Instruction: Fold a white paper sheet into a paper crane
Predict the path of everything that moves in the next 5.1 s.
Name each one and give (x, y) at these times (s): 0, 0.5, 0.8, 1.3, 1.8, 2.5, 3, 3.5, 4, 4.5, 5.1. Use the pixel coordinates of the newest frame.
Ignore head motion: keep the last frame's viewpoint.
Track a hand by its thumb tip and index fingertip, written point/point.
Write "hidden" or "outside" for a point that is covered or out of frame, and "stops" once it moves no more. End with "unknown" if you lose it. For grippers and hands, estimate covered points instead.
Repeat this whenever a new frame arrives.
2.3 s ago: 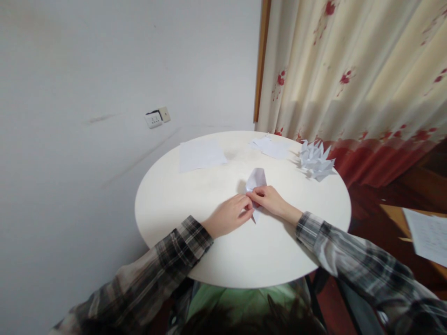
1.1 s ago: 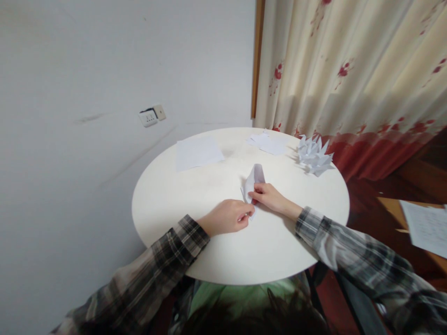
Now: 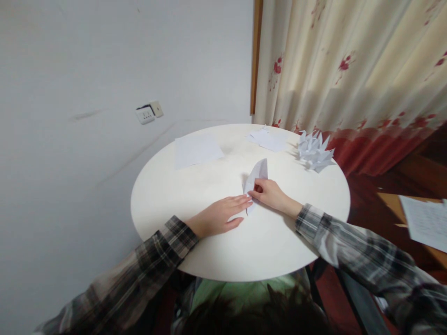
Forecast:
left hand: (241, 220)/(254, 205) (243, 220)/(253, 202) (243, 224)/(255, 207) (243, 225)/(256, 208) (243, 224)/(255, 209) (243, 224)/(256, 211) (242, 223)/(256, 216) (245, 214)/(254, 216) stops

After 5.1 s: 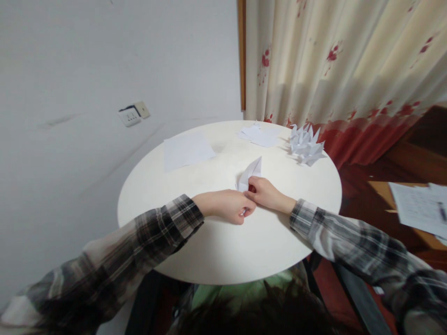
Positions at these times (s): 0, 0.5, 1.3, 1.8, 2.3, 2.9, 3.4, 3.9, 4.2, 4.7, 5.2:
left hand: (239, 216)/(243, 220) (240, 216)/(245, 217) (234, 230)/(247, 216) stops

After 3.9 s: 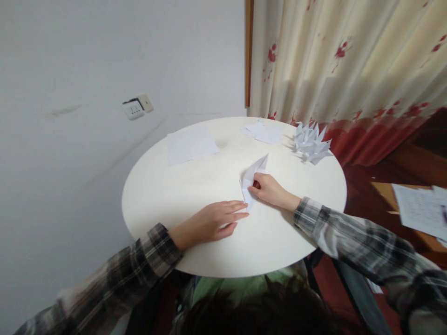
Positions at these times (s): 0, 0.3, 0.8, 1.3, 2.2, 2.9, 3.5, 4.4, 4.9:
partly folded white paper: (252, 181) (252, 182) (251, 184) (252, 184) (253, 182) (251, 188) stops
left hand: (234, 224)/(251, 217) (238, 218)/(251, 207) (238, 211)/(248, 205) (239, 209)/(248, 199) (238, 224)/(252, 219) (242, 221)/(250, 209) (242, 220)/(250, 208) (240, 217)/(250, 207) (238, 209)/(246, 199)

